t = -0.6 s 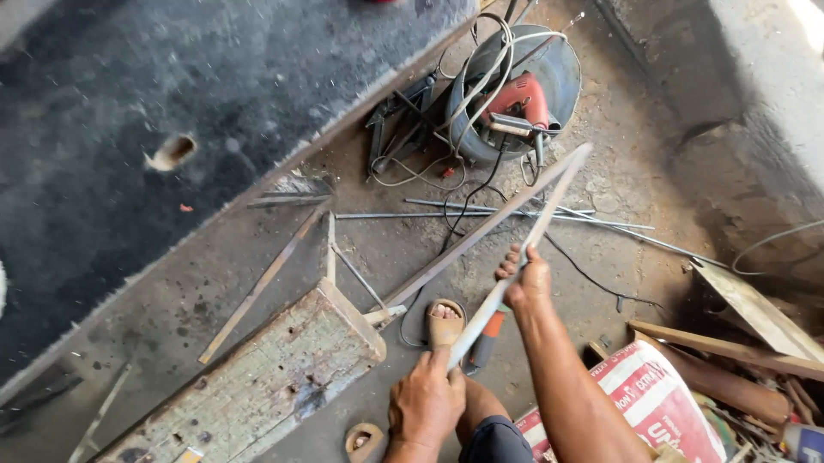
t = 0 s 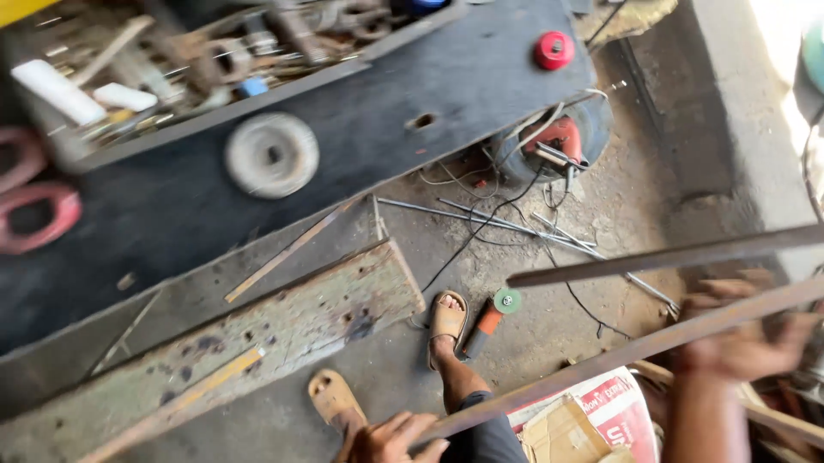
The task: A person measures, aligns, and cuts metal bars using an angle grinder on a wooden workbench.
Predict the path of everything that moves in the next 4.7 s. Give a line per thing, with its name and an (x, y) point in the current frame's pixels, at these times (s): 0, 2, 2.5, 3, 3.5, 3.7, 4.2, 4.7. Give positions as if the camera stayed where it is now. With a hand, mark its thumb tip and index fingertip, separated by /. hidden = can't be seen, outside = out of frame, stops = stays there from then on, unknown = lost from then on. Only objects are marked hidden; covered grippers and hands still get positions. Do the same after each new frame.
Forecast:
long bent flat metal bar: (663, 341) outside outside outside outside outside outside (283, 358)
left hand: (439, 440)/(436, 423) outside outside outside outside outside outside (164, 395)/(187, 386)
right hand: (773, 308)/(742, 285) outside outside outside outside outside (399, 415)/(385, 395) (449, 308)/(430, 290)

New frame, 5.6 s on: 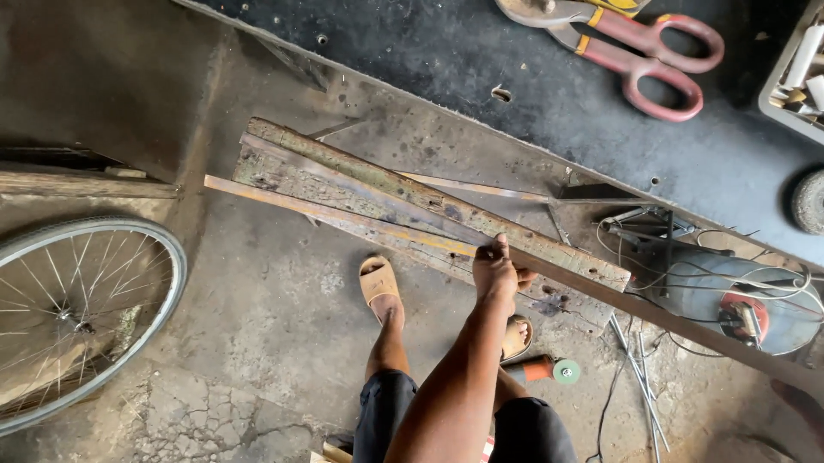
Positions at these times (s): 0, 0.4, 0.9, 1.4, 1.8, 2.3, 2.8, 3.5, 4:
long bent flat metal bar: (566, 277) (563, 260) (552, 264) (546, 262) (525, 266) (531, 255) (553, 270) (598, 298) (623, 307)
left hand: (501, 241)/(502, 237) (510, 236)/(516, 237) (463, 222)/(470, 235) (420, 208)/(439, 212) (374, 208)/(387, 209) (362, 165)/(380, 171) (379, 168)/(396, 164) (501, 239)/(491, 272) (597, 320)/(605, 336)
right hand: (712, 367)/(732, 326) (584, 282)/(593, 242) outside (739, 305)/(708, 292) (629, 286)/(625, 257) (625, 267)/(619, 285) (672, 247)/(631, 283) (642, 260)/(612, 287) (638, 256)/(612, 282)

